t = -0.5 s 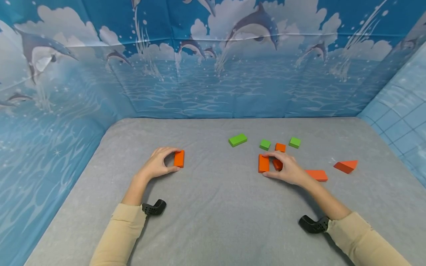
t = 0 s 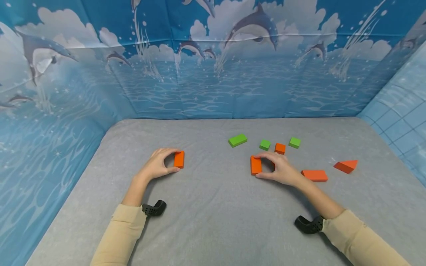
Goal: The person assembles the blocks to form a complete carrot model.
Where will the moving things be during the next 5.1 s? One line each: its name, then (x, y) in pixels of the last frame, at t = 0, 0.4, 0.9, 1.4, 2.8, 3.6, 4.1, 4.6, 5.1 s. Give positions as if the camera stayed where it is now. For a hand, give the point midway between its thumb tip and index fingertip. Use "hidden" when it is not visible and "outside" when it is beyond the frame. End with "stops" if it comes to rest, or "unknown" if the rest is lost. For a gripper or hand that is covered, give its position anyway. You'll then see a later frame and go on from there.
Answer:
orange rectangular block: (179, 160) (179, 159) (202, 158) (238, 164) (246, 167) stops
orange rectangular block: hidden hidden (156, 166) (156, 166) (156, 166) (156, 166) (156, 166) (157, 166) (188, 155)
left hand: (187, 160) (187, 160) (210, 159) (246, 164) (254, 168) (192, 156) (166, 165) (164, 166) (195, 156)

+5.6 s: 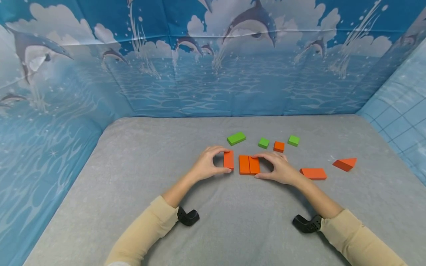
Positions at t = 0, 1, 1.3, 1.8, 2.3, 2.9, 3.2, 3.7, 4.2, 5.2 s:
small orange square block: hidden hidden hidden (277, 162) (277, 162) (278, 163) (264, 163) (242, 177) stops
right hand: (261, 167) (261, 167) (261, 167) (266, 161) (285, 161) (286, 163) (273, 165) (251, 178) (248, 179) (263, 158)

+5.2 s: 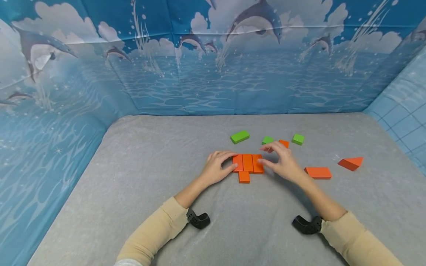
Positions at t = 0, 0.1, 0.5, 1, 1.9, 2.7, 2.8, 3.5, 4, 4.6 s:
small orange square block: (284, 144) (284, 144) (284, 144) (283, 145) (256, 170) (254, 177) stops
right hand: (267, 157) (273, 151) (290, 144) (290, 145) (263, 171) (262, 179) (262, 179) (261, 179) (271, 172) (326, 175)

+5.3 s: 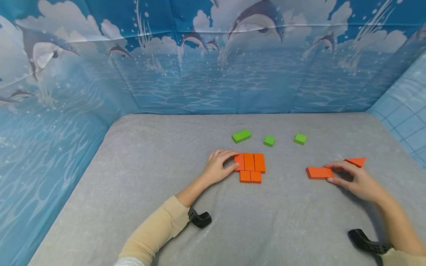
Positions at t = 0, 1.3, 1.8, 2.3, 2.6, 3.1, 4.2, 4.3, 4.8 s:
orange rectangular block: (319, 173) (255, 188) (253, 187) (252, 186) stops
right hand: (332, 174) (268, 189) (265, 190) (264, 189) (264, 188) (264, 188) (337, 157) (344, 158) (359, 162)

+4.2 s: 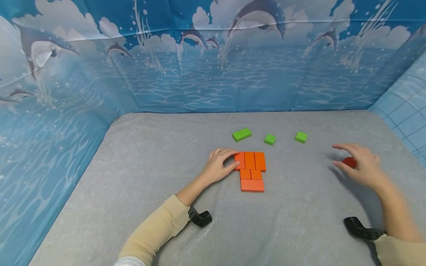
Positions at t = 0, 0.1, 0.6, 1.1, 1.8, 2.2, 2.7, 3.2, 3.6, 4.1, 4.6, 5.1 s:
orange triangular block: (350, 162) (350, 162) (355, 162) (341, 156) (262, 184) (253, 192) stops
left hand: (246, 158) (246, 158) (246, 157) (246, 157) (246, 158) (246, 157) (246, 158) (246, 157) (247, 162) (249, 166) stops
right hand: (339, 155) (346, 157) (360, 160) (347, 158) (268, 188) (259, 195) (257, 197) (258, 197) (258, 197) (258, 194) (263, 142) (255, 133)

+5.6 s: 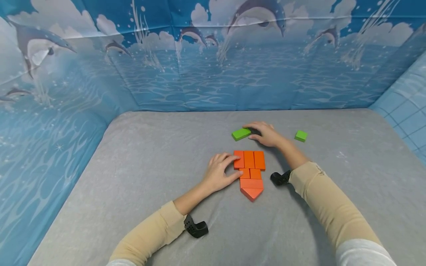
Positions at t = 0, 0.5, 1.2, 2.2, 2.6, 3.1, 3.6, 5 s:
green rectangular block: (242, 134) (244, 136) (248, 145) stops
small green square block: (268, 139) (268, 139) (268, 139) (268, 139) (268, 139) (269, 138) (267, 138) (260, 141)
right hand: (253, 132) (255, 135) (260, 143) (260, 147) (263, 139) (276, 137) (275, 138) (269, 138)

